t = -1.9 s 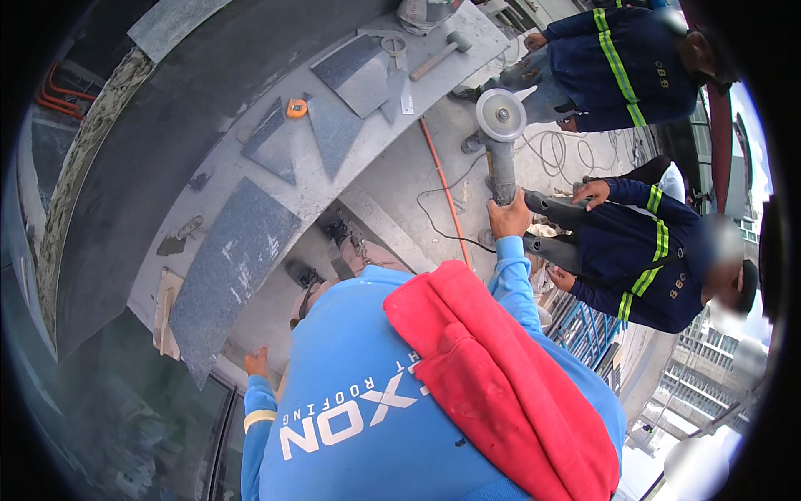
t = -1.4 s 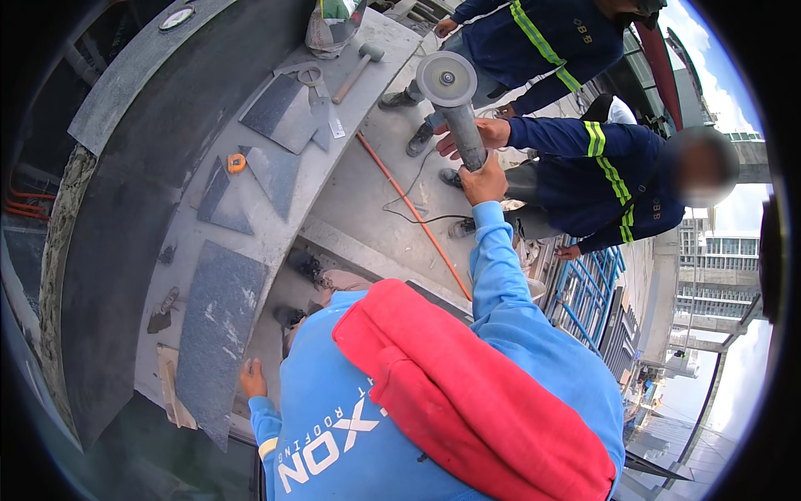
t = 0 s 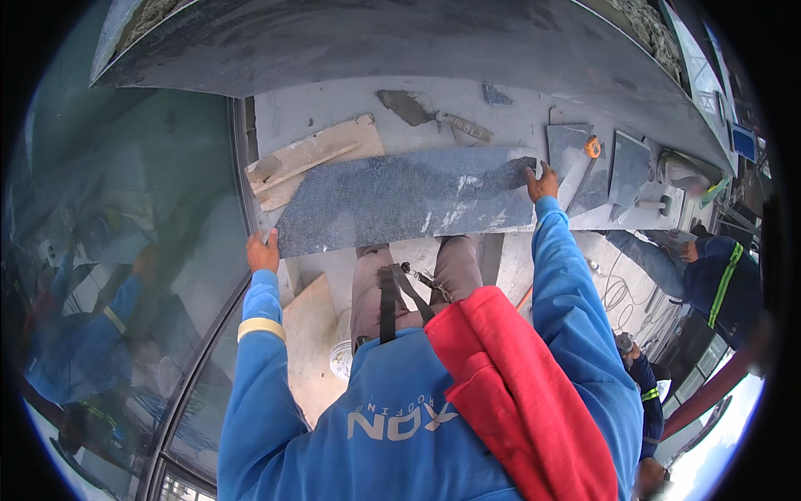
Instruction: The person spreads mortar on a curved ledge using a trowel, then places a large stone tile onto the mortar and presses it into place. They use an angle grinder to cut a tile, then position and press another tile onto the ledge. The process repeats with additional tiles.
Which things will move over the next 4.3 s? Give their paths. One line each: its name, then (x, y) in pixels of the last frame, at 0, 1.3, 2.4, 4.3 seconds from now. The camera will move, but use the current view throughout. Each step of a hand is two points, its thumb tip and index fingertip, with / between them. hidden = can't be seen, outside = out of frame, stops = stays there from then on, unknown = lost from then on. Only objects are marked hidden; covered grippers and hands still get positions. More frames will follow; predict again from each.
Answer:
long grey stone tile with mitred corner: (407, 197) (508, 229) hidden outside
left hand: (275, 229)/(260, 231) (292, 252)/(264, 236) unknown
right hand: (525, 169)/(543, 161) (655, 190)/(652, 209) unknown

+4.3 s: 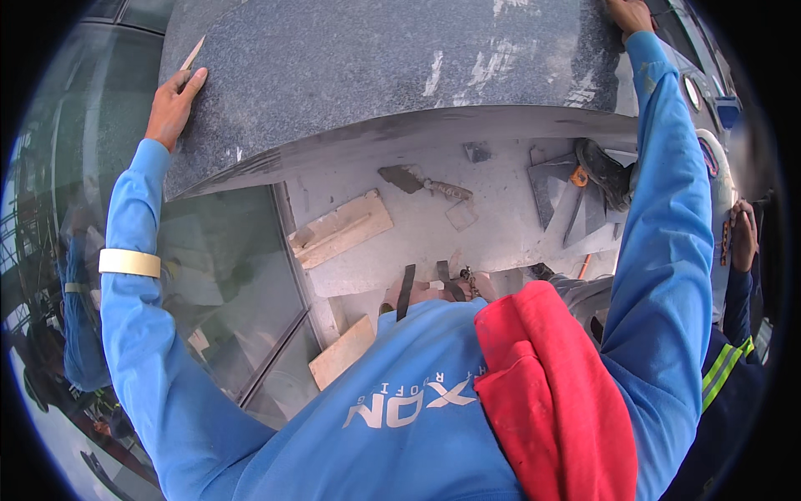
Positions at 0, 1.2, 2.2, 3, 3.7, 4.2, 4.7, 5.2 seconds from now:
long grey stone tile with mitred corner: (394, 56) (421, 48) (425, 47) (416, 50) (393, 50) (361, 60) (379, 53) (418, 42)
left hand: (203, 73)/(196, 78) (208, 64)/(203, 73) (214, 64)/(207, 72) (229, 64)/(214, 73) (267, 86)/(225, 76) (273, 96)/(221, 81) (265, 101)/(218, 87) (235, 104)/(208, 85)
right hand: outside outside/(600, 5) outside/(592, 12) (574, 0)/(598, 4) (550, 41)/(556, 2) (532, 82)/(538, 28) (520, 85)/(530, 27) (461, 62)/(466, 10)

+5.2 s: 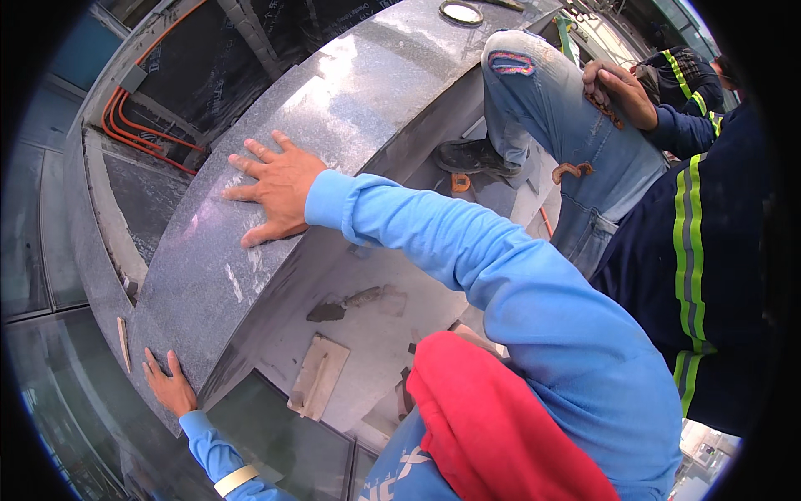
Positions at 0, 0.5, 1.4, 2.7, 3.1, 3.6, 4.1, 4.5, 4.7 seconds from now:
long grey stone tile with mitred corner: (232, 232) (225, 254) (216, 267) (220, 267) (228, 254) (220, 258) stops
right hand: (248, 245)/(226, 191) (236, 242)/(222, 184) (210, 200)/(213, 142) (224, 185)/(224, 124) (230, 178)/(234, 117) (232, 191)/(243, 130) (229, 174)/(233, 102) (240, 165)/(249, 102) (245, 172)/(262, 110)

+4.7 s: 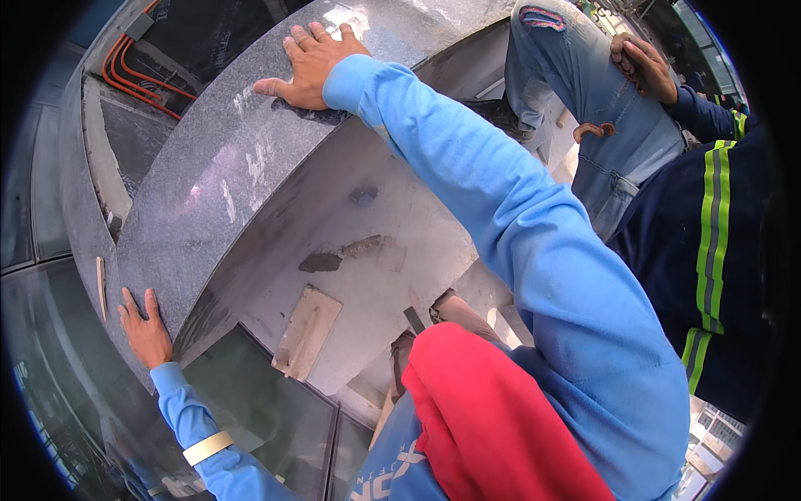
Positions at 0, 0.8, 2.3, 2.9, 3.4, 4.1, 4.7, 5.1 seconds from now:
long grey stone tile with mitred corner: (215, 188) (190, 217) (156, 268) (152, 298) (145, 304) (144, 292) (154, 281) (163, 248)
left hand: (149, 292)/(123, 287) (161, 270)/(129, 276) (151, 312)/(139, 309) (149, 313)/(136, 306) (151, 318)/(140, 307) (150, 326)/(139, 310) stops
right hand: (257, 87)/(284, 32) (243, 101)/(253, 51) (186, 275)/(162, 231) (184, 338)/(149, 294) (181, 339)/(151, 292) (192, 325)/(151, 292) (185, 341)/(148, 292) (173, 341)/(146, 288)

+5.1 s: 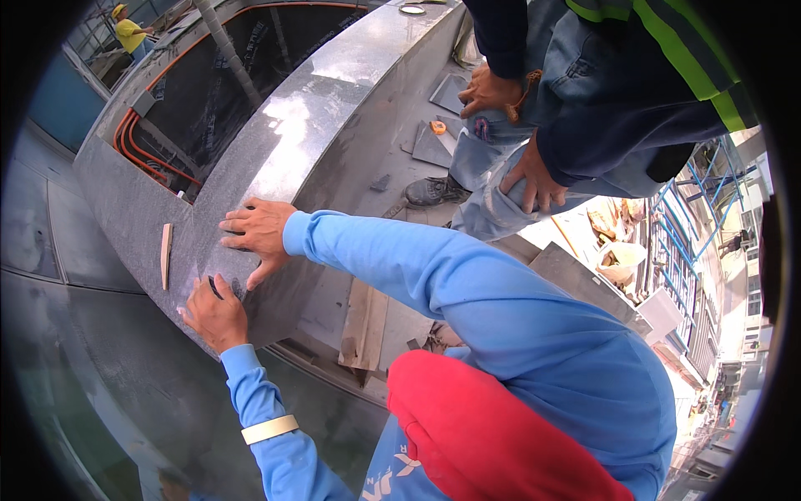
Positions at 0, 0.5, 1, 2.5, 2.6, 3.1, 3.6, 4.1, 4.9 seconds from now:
long grey stone tile with mitred corner: (250, 194) (272, 172) (249, 188) (244, 210) (244, 203) (253, 205) (258, 199) (249, 207) (245, 206)
left hand: (218, 279)/(203, 278) (222, 284)/(202, 283) (222, 291)/(202, 288) (251, 270)/(232, 278) stops
right hand: (254, 287)/(224, 240) (235, 249)/(217, 211) (237, 178)/(233, 152) (268, 264)/(245, 215) (269, 262)/(246, 214) unknown

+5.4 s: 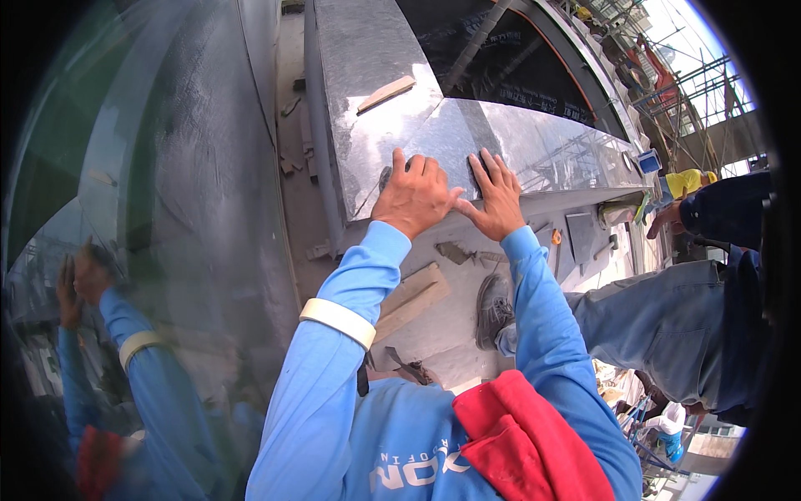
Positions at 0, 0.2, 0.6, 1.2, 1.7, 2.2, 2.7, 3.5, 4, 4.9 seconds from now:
long grey stone tile with mitred corner: (482, 150) (481, 149) (466, 155) (618, 267) (661, 318) stops
left hand: (455, 193)/(430, 175) (455, 193)/(430, 176) (449, 192)/(425, 176) (421, 169)/(400, 153) (436, 180)/(413, 166) (413, 161)/(389, 143) (403, 154)/(383, 133) (421, 161)/(394, 143) unknown

